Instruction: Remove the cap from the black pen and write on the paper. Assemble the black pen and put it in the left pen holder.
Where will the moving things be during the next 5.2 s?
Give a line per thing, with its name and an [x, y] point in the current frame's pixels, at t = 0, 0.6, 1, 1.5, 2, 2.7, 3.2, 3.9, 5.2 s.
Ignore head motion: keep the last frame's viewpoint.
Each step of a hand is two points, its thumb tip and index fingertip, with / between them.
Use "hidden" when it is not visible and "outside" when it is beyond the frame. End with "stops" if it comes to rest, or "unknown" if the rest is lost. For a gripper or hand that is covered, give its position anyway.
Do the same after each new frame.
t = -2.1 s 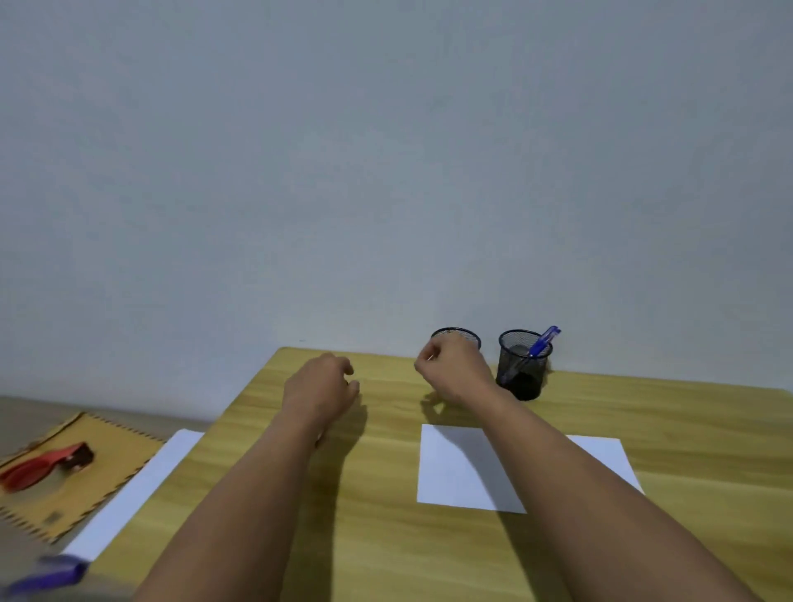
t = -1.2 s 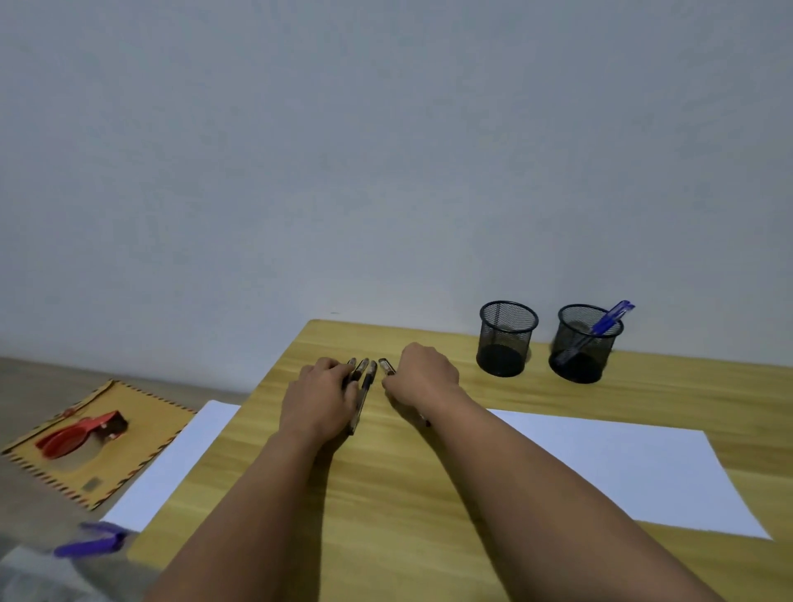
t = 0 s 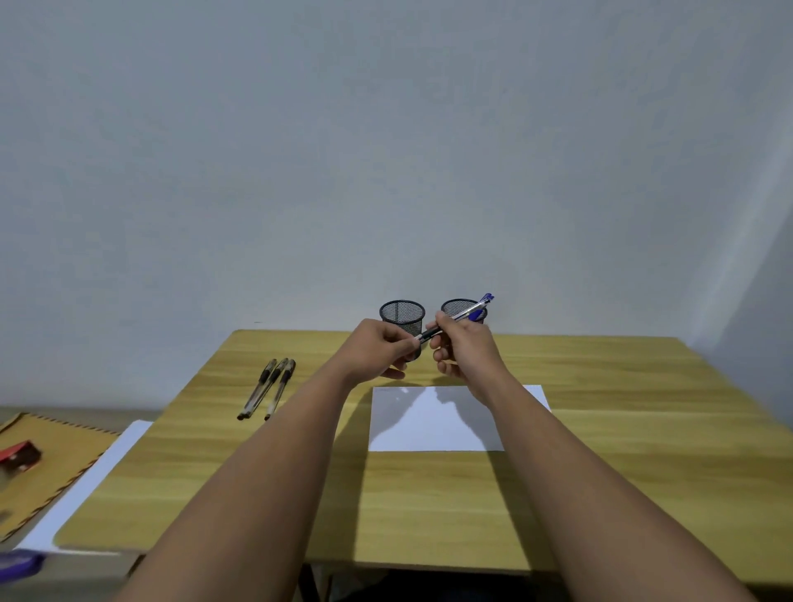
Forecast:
black pen with clear barrel: [451, 320] [533, 304] [485, 329] [453, 366] [438, 375] [436, 377] [436, 377] [441, 376] [477, 351]
clear pen cap with black clip: [415, 341] [375, 364] [350, 378] stops
left hand: [417, 342]/[415, 351] [377, 362]/[374, 377] [344, 376]/[342, 375] [376, 396]/[365, 376] [393, 425]/[375, 381] [392, 425]/[375, 388] stops
right hand: [437, 315]/[427, 330] [521, 302]/[507, 304] [474, 322]/[466, 336] [430, 360]/[427, 368] [406, 363]/[415, 386] [414, 375]/[426, 394] [416, 374]/[425, 394] [423, 374]/[434, 392] [448, 327]/[451, 349]

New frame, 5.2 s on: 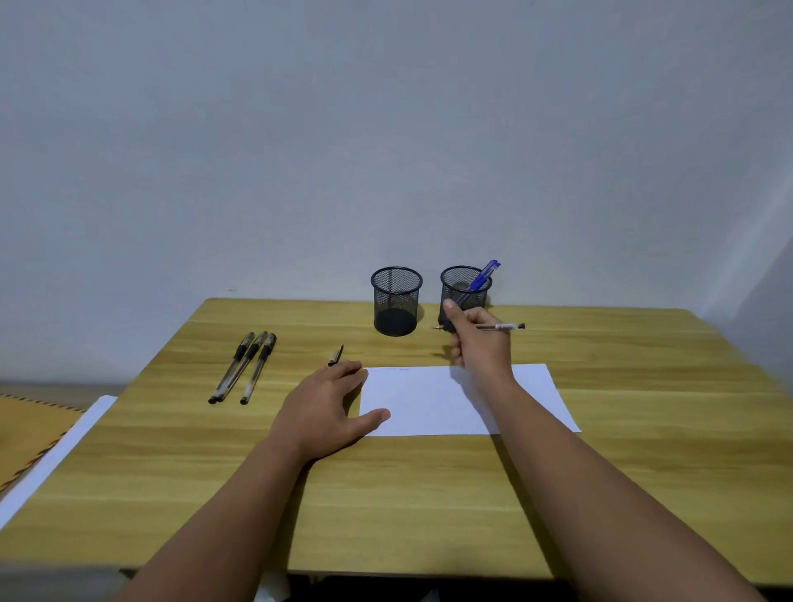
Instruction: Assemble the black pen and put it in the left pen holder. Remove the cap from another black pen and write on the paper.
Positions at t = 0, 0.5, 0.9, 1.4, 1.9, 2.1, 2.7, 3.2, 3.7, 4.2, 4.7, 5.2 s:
black pen with clear barrel: [482, 326] [433, 325] [425, 348] [414, 354] [423, 359] [427, 355] [430, 252] [399, 259] [393, 292] stops
black pen with clear barrel: [258, 369] [258, 369] [258, 369] [258, 369] [258, 369] [258, 369] [258, 369] [258, 369] [258, 369] [257, 364] [289, 361] [376, 321]
clear pen cap with black clip: [337, 355] [337, 354] [337, 357] [367, 344] [398, 353] [404, 349] [414, 224] [399, 231] [382, 262] stops
clear pen cap with black clip: [270, 340] [270, 340] [270, 340] [270, 340] [270, 340] [270, 340] [270, 340] [270, 340] [270, 340] [267, 339] [275, 335] [339, 332]
left hand: [384, 412]/[367, 371] [341, 358]/[336, 344] [327, 352]/[332, 349] [362, 343]/[371, 341] [389, 352]/[396, 352] [399, 350]/[401, 352] [387, 297]/[353, 270] [416, 303]/[388, 280] [394, 305]/[363, 272] [245, 332]/[245, 328] [243, 342]/[239, 325] [342, 332]/[348, 338]
right hand: [450, 300]/[452, 325] [441, 326]/[439, 329] [431, 353]/[428, 348] [422, 356]/[417, 350] [426, 366]/[429, 366] [432, 363]/[434, 365] [432, 261]/[434, 257] [399, 264]/[400, 259] [398, 250]/[395, 244] [270, 348]/[279, 354] [279, 355]/[297, 351] [383, 315]/[381, 321]

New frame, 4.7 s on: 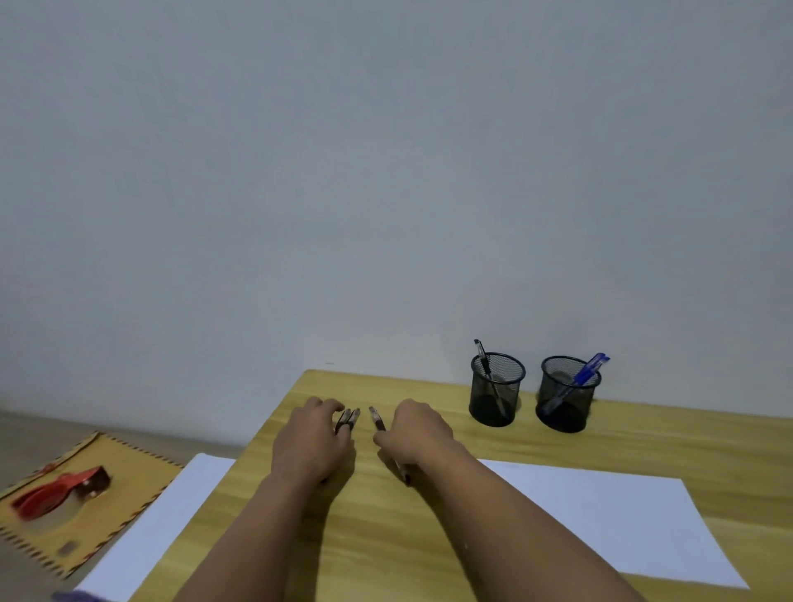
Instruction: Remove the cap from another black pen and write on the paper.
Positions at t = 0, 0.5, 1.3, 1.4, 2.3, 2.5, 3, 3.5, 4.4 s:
black pen with clear barrel: [389, 446] [495, 418] [670, 399] [650, 389] [571, 446] [581, 454] [574, 455] [575, 449] [562, 450]
clear pen cap with black clip: [375, 416] [458, 429] [499, 453] [473, 452] [485, 452] stops
left hand: [348, 421]/[344, 402] [455, 425]/[459, 431] [481, 439]/[477, 459] [446, 439]/[446, 450] [487, 500]/[470, 463] [489, 505]/[465, 450] [497, 518]/[466, 452] [495, 517]/[470, 452] [500, 524]/[468, 453]
right hand: [379, 438]/[396, 435] [499, 411]/[495, 416] [649, 385]/[640, 396] [641, 374]/[631, 390] [543, 415]/[530, 439] [538, 425]/[540, 458] [530, 434]/[538, 463] [531, 426]/[540, 458] [526, 445]/[538, 468]

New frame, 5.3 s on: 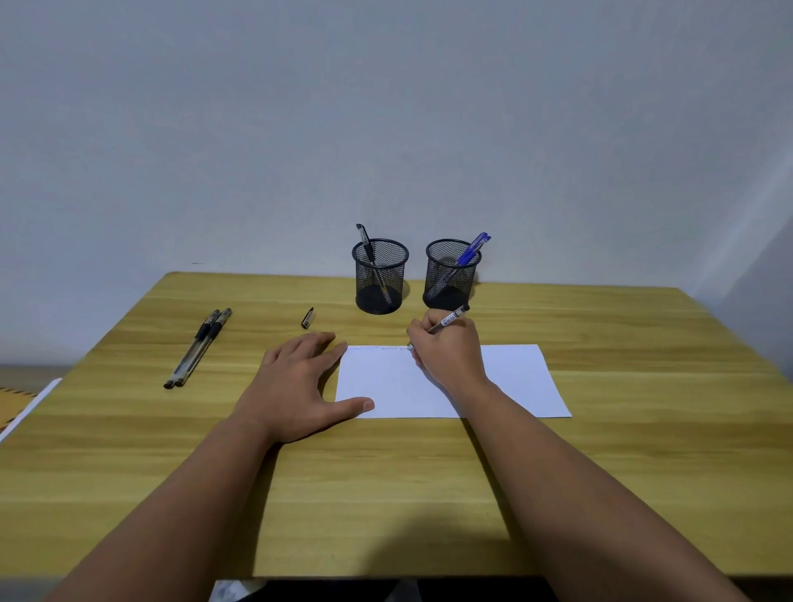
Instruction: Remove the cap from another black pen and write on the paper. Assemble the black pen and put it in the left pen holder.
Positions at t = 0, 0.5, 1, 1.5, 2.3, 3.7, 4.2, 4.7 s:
black pen with clear barrel: [441, 325] [444, 324] [461, 319] [465, 297] [449, 301] [418, 307] [408, 291] [410, 201]
clear pen cap with black clip: [309, 318] [309, 318] [309, 318] [309, 318] [322, 318] [377, 314] [378, 241] [421, 163]
left hand: [367, 399]/[345, 340] [367, 400]/[346, 341] [368, 401]/[346, 341] [365, 395]/[343, 335] [300, 323]/[309, 321] [352, 306]/[366, 302] [376, 246]/[382, 222] [392, 282]/[344, 246]
right hand: [413, 326]/[423, 346] [419, 326]/[432, 345] [433, 320]/[441, 336] [471, 269]/[443, 285] [458, 306]/[457, 303] [419, 308]/[419, 307] [411, 299]/[403, 282] [404, 211]/[411, 202]

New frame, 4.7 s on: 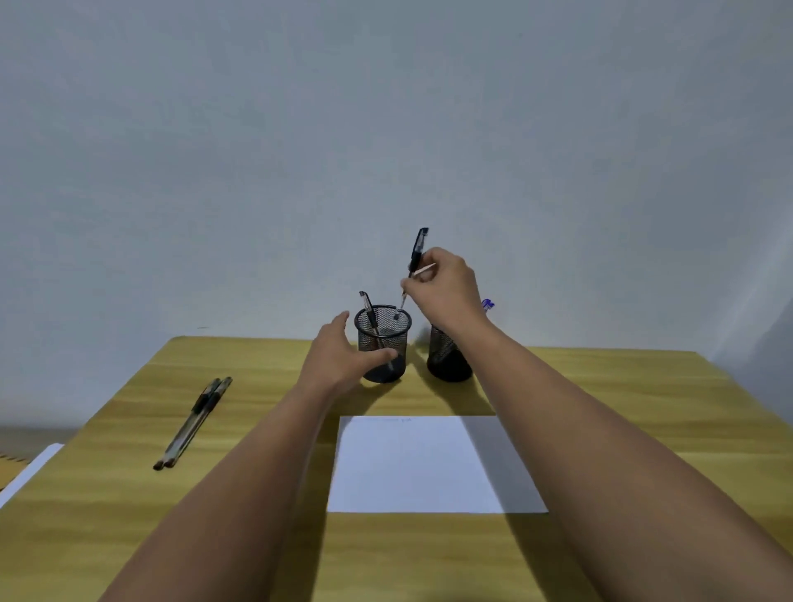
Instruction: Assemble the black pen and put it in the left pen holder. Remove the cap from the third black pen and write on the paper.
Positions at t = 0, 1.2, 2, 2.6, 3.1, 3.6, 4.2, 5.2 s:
black pen with clear barrel: [411, 273] [378, 329] stops
black pen with clear barrel: [198, 422] [198, 422] [241, 413] [381, 367] [451, 334] [503, 302] [454, 363] [470, 405]
clear pen cap with black clip: [421, 240] [366, 299] stops
clear pen cap with black clip: [224, 385] [224, 385] [221, 380] [327, 362] [405, 360] [299, 403] [310, 395] [310, 397]
left hand: [394, 352]/[347, 313] [180, 397]/[178, 384] [177, 405]/[178, 403] [313, 364]/[315, 362] [408, 375]/[400, 390] [307, 409]/[304, 415] [320, 399]/[313, 376] [350, 482]/[343, 413]
right hand: [406, 282]/[412, 274] [224, 391]/[234, 401] [221, 393]/[243, 390] [370, 362]/[363, 362] [438, 322]/[432, 337] [489, 294]/[481, 306] [445, 350]/[440, 357] [432, 381]/[440, 414]

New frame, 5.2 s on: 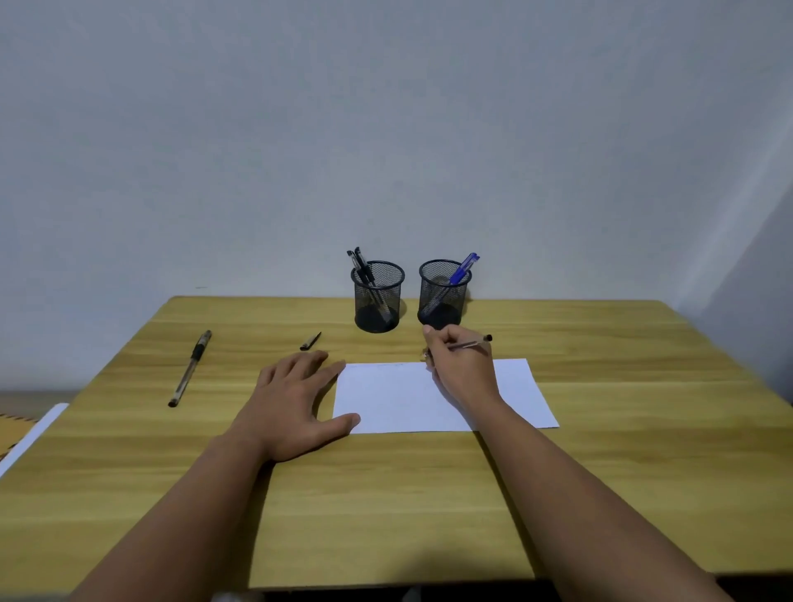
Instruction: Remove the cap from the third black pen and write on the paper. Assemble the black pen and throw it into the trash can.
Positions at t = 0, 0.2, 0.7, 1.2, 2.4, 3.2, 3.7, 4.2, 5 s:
black pen with clear barrel: [458, 346] [453, 351] [447, 352] [450, 349] [456, 348] [493, 312] [420, 310] [401, 340] [418, 323]
clear pen cap with black clip: [311, 341] [311, 341] [311, 341] [311, 341] [311, 341] [311, 341] [317, 339] [331, 342] [383, 320]
left hand: [352, 414]/[342, 358] [354, 413]/[344, 359] [360, 419]/[345, 359] [361, 420]/[346, 359] [360, 421]/[345, 359] [350, 395]/[334, 349] [320, 343]/[312, 340] [326, 353]/[325, 347] [370, 319]/[373, 327]
right hand: [424, 326]/[431, 356] [417, 338]/[427, 363] [409, 344]/[419, 365] [416, 342]/[424, 365] [433, 343]/[444, 366] [493, 295]/[468, 303] [421, 322]/[428, 316] [404, 343]/[403, 340] [419, 329]/[422, 329]

